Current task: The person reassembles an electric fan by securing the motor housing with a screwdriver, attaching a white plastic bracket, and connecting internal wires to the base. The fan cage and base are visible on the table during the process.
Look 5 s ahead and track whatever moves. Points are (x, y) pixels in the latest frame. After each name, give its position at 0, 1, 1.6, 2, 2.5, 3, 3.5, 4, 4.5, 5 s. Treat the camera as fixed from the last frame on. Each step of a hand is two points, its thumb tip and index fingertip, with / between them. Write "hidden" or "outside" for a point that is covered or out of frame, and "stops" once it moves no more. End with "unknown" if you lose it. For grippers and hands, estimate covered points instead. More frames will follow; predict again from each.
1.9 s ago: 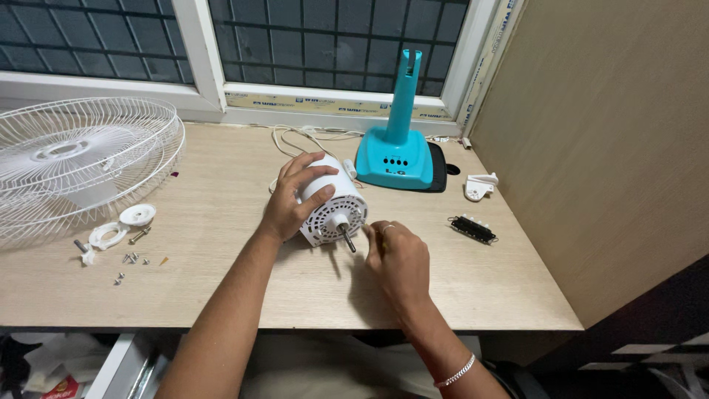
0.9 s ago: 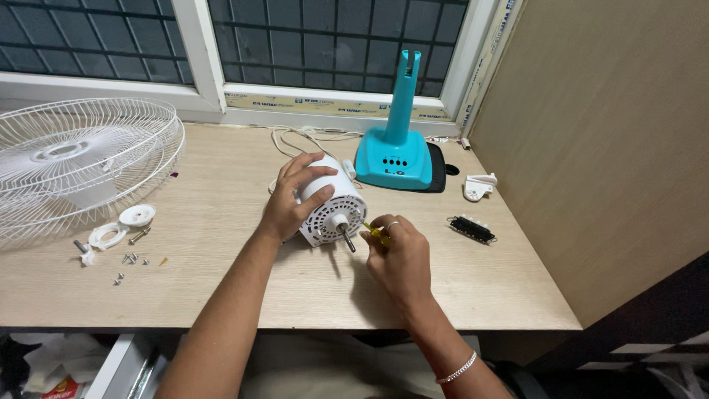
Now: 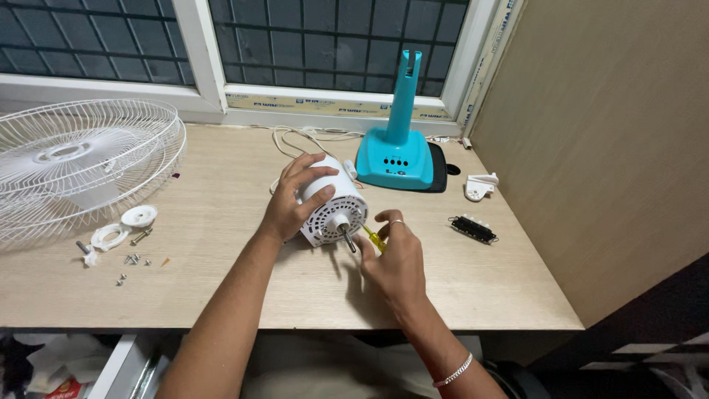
right hand: (358, 238)/(378, 222) (366, 228)/(365, 242) (364, 227)/(368, 230) (364, 236)/(370, 230) (358, 234)/(370, 226) (365, 231)/(366, 237) (365, 233)/(373, 233) (364, 228)/(366, 234) (363, 232)/(373, 233) (362, 228)/(366, 229)

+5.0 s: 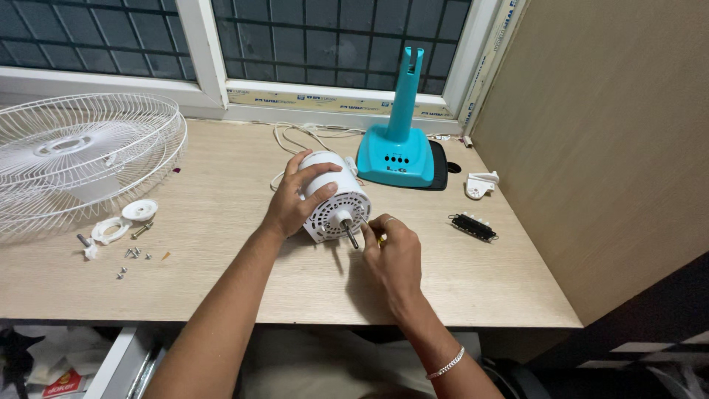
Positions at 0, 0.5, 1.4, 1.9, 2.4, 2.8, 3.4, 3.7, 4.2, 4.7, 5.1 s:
yellow-handled screwdriver: (379, 235) (370, 224) (369, 237) (391, 248) (365, 242) stops
left hand: (335, 190)/(338, 173) (331, 187)/(334, 169) (342, 215)/(336, 170) (345, 214)/(337, 167) (344, 213)/(335, 166) (344, 214)/(336, 167) (344, 215)/(336, 167) (343, 214)/(336, 168) (346, 216)/(337, 170) stops
right hand: (363, 224)/(367, 225) (371, 224)/(371, 231) (359, 238)/(356, 252) (371, 235)/(374, 239) (356, 244)/(362, 238) (355, 242)/(360, 236) (347, 252)/(366, 236) (356, 253)/(361, 239) (357, 236)/(359, 238) (350, 240)/(365, 244) (354, 236)/(359, 243)

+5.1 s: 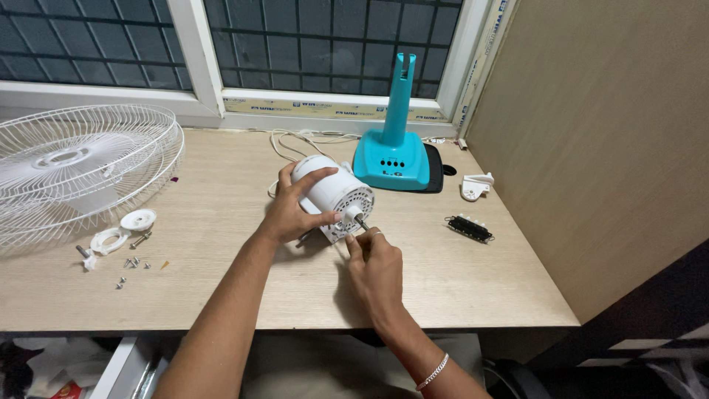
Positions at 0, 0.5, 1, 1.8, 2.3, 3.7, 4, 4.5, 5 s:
left hand: (341, 223)/(332, 173) (339, 223)/(322, 163) (328, 218)/(307, 239) (326, 217)/(311, 242) (326, 217)/(312, 245) (334, 236)/(313, 247) stops
right hand: (350, 239)/(355, 246) (348, 250)/(359, 240) (340, 252)/(347, 235) (345, 249)/(359, 236) (344, 239)/(353, 235) (355, 244)/(364, 240) (359, 245)/(379, 237) (360, 240)/(370, 245) (367, 244)/(372, 240)

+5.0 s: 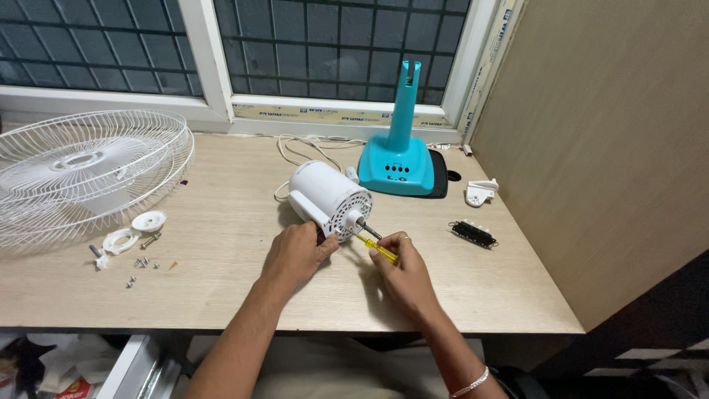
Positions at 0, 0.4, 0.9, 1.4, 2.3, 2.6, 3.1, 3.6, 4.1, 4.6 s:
right hand: (373, 248)/(378, 244) (379, 242)/(376, 247) (374, 245)/(382, 249) (372, 250)/(383, 244) (377, 251)/(376, 259) (365, 254)/(382, 245) (372, 244)/(371, 256) (378, 247)/(376, 253) (379, 248)/(378, 252) (375, 249)/(383, 246)

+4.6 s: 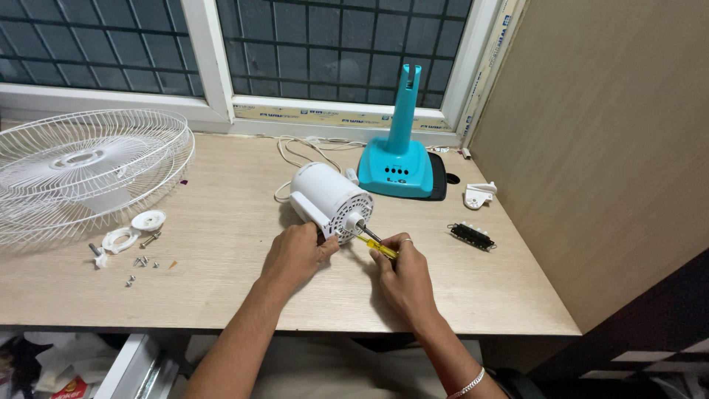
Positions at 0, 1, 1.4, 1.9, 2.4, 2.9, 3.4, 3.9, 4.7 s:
yellow-handled screwdriver: (377, 247) (371, 247) (377, 251) (375, 249) (376, 252) (376, 249) (376, 249) (374, 247) (404, 251)
right hand: (375, 251)/(382, 248) (374, 248)/(374, 252) (369, 253)/(382, 250) (370, 245)/(376, 255) (367, 260)/(380, 253) (374, 256)/(376, 244) (371, 257)/(375, 249) (370, 252)/(371, 250) (402, 260)/(403, 253)

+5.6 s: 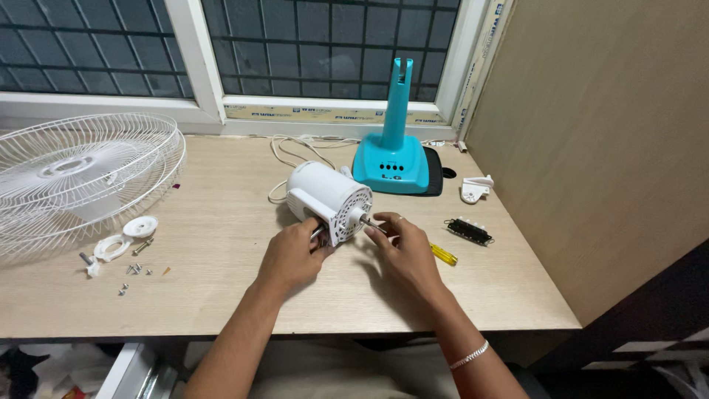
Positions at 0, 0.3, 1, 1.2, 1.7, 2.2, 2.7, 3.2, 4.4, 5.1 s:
white fan motor housing: (329, 202) (332, 205) (349, 214) stops
left hand: (332, 247)/(322, 240) (324, 247)/(325, 234) (346, 235)/(335, 231) (335, 224)/(315, 225) (325, 206)/(327, 188) (323, 202)/(324, 194) (322, 204)/(306, 180) (330, 205)/(312, 183) (346, 221)/(314, 174) (347, 222)/(306, 178)
right hand: (372, 234)/(374, 222) (369, 225)/(368, 219) (350, 160)/(356, 164) (354, 169)/(360, 162) (347, 204)/(356, 166) (342, 198)/(352, 167) (338, 201)/(347, 168) (354, 195)/(381, 159) (362, 205)/(371, 168) (364, 199)/(365, 173)

